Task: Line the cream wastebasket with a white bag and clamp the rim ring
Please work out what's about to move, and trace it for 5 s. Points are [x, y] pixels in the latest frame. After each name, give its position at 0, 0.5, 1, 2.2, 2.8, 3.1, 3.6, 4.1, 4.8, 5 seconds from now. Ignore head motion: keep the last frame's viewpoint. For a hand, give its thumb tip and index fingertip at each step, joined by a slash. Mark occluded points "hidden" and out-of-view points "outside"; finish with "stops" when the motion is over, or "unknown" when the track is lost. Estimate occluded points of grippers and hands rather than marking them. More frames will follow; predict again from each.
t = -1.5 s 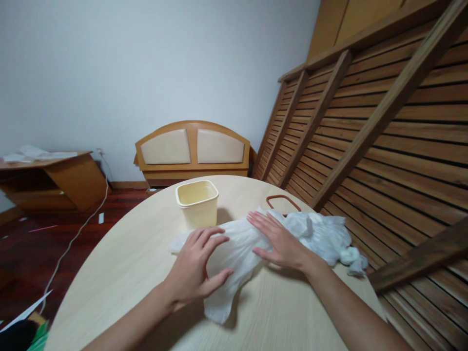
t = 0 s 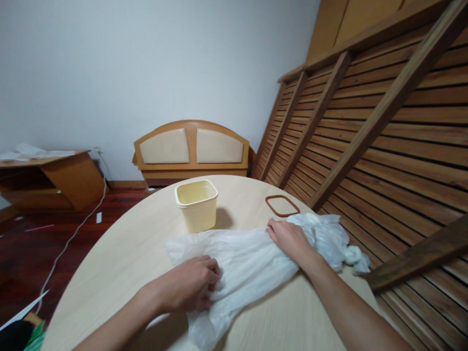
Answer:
white plastic liner bag: [247, 267] [250, 249] [245, 253] [240, 263] [249, 261] [248, 260] [243, 261] [248, 265] [245, 269] [240, 272]
left hand: [206, 309]/[209, 300] [200, 294]/[208, 289] [208, 275]/[198, 270] [207, 271]/[208, 245] [206, 275]/[212, 242] [207, 275]/[213, 245] [202, 275]/[200, 239] [205, 284]/[214, 240] [213, 279]/[221, 247] [217, 276]/[221, 248]
right hand: [270, 228]/[272, 231] [297, 211]/[296, 208] [269, 234]/[263, 236] [264, 255]/[262, 251] [287, 221]/[276, 219] [280, 217]/[275, 217] [272, 240]/[265, 226] [283, 213]/[281, 208] [258, 253]/[252, 223] [253, 295]/[239, 238]

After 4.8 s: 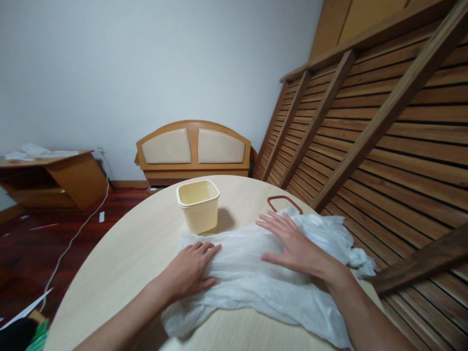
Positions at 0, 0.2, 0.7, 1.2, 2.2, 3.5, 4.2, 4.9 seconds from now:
white plastic liner bag: [247, 271] [242, 273] [240, 259] [247, 242] [297, 195] [289, 242] [269, 245] [265, 232]
cream wastebasket: [199, 206] [199, 206] [199, 206] [199, 206] [228, 214] [248, 218] [244, 233] [244, 239]
left hand: [215, 281]/[222, 248] [219, 277]/[223, 249] [213, 268]/[222, 240] [207, 253]/[223, 230] [228, 223]/[230, 222] [241, 236]/[243, 235] [233, 226]/[235, 207] [237, 220]/[237, 226]
right hand: [261, 255]/[254, 224] [255, 298]/[241, 239] [264, 260]/[239, 235] [273, 242]/[254, 241] [313, 165]/[315, 164] [260, 205]/[255, 195] [248, 205]/[237, 205] [254, 194]/[244, 193]

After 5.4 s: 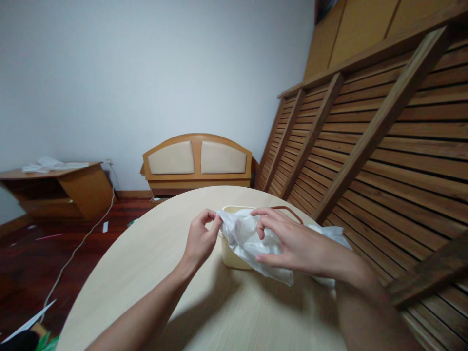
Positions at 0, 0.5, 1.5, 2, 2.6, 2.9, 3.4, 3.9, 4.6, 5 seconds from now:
left hand: [222, 215]/[220, 223] [219, 213]/[217, 220] [218, 210]/[217, 213] [211, 212]/[208, 210] [221, 213]/[218, 218] [214, 212]/[209, 222] [205, 226]/[200, 232] [220, 220]/[223, 209] [211, 213]/[212, 203] [215, 217]/[217, 218]
right hand: [258, 258]/[261, 241] [253, 255]/[254, 246] [263, 213]/[254, 206] [268, 202]/[266, 197] [256, 206]/[256, 207] [254, 211]/[253, 212] [259, 206]/[258, 206] [268, 205]/[269, 205] [263, 212]/[263, 216] [262, 213]/[262, 214]

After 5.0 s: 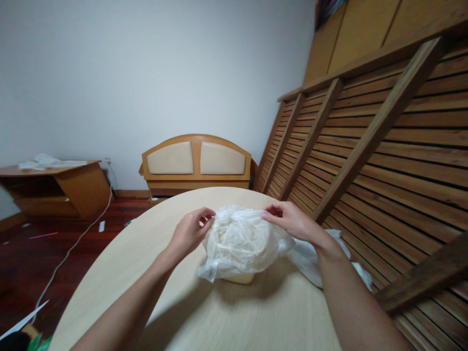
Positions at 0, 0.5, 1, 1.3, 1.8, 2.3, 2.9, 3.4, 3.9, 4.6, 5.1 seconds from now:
white plastic liner bag: [242, 243] [244, 253] [241, 247] [233, 228] [225, 224] [224, 224] [225, 226] [227, 226] [229, 231] [227, 231] [225, 231]
cream wastebasket: [239, 263] [237, 251] [235, 240] [234, 233] [229, 232] [226, 228] stops
left hand: [214, 218]/[215, 220] [212, 216]/[213, 217] [230, 247]/[230, 242] [221, 233]/[225, 228] [215, 248]/[214, 235] [213, 255]/[219, 252] [214, 252]/[219, 252] [218, 260]/[223, 257] [199, 237]/[199, 234] [197, 245]/[196, 232] [197, 234]/[198, 234]
right hand: [260, 215]/[260, 216] [265, 216]/[267, 217] [249, 248]/[245, 239] [245, 225]/[244, 226] [245, 232]/[244, 230] [242, 248]/[232, 241] [253, 250]/[243, 245] [239, 260]/[234, 261] [240, 268]/[233, 269] [245, 247]/[244, 251] [250, 234]/[250, 225]

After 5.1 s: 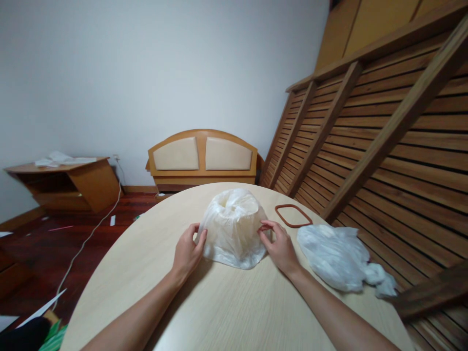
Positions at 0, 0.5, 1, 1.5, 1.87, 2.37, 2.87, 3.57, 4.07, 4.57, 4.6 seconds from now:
white plastic liner bag: [234, 227] [235, 227] [235, 228] [234, 229] [239, 228] [245, 234] [246, 235] [242, 246] [245, 253] [244, 259] [244, 257]
cream wastebasket: [236, 225] [236, 225] [236, 225] [236, 225] [239, 227] [245, 234] [244, 236] [233, 247] stops
left hand: [205, 230]/[206, 230] [205, 231]/[205, 227] [206, 231]/[207, 233] [205, 230]/[203, 218] [223, 235]/[229, 217] [223, 259]/[232, 255] [227, 266]/[235, 263] [211, 245]/[215, 247] stops
right hand: [260, 231]/[260, 221] [263, 230]/[267, 212] [260, 229]/[259, 227] [261, 232]/[260, 224] [256, 234]/[257, 221] [265, 244]/[269, 228] [267, 235]/[269, 228] [263, 252]/[263, 248] [285, 221]/[285, 218] stops

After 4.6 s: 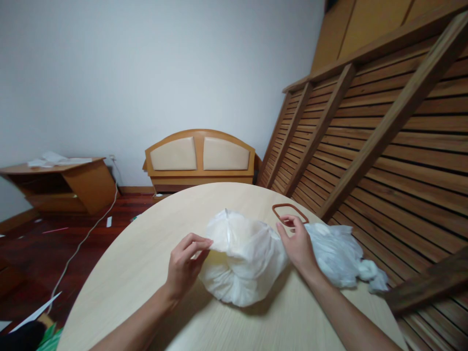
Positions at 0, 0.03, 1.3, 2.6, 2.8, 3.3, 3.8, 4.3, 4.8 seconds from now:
white plastic liner bag: [241, 257] [241, 255] [234, 250] [232, 247] [235, 250] [236, 259] [229, 243] [232, 243] [229, 236]
cream wastebasket: [230, 247] [230, 247] [230, 247] [231, 232] [232, 233] [232, 236] [232, 230] [231, 228] [229, 231]
left hand: [207, 246]/[213, 248] [206, 245]/[212, 246] [209, 245]/[212, 247] [219, 215]/[222, 214] [225, 217]/[227, 214] [222, 214]/[223, 216] [213, 213]/[213, 215] [214, 212]/[213, 214] [226, 215]/[216, 194]
right hand: [277, 222]/[281, 220] [279, 222]/[281, 221] [256, 243]/[252, 238] [246, 209]/[245, 200] [242, 211]/[238, 209] [236, 213]/[232, 207] [221, 271]/[226, 253] [240, 239]/[234, 243] [238, 244]/[235, 248]

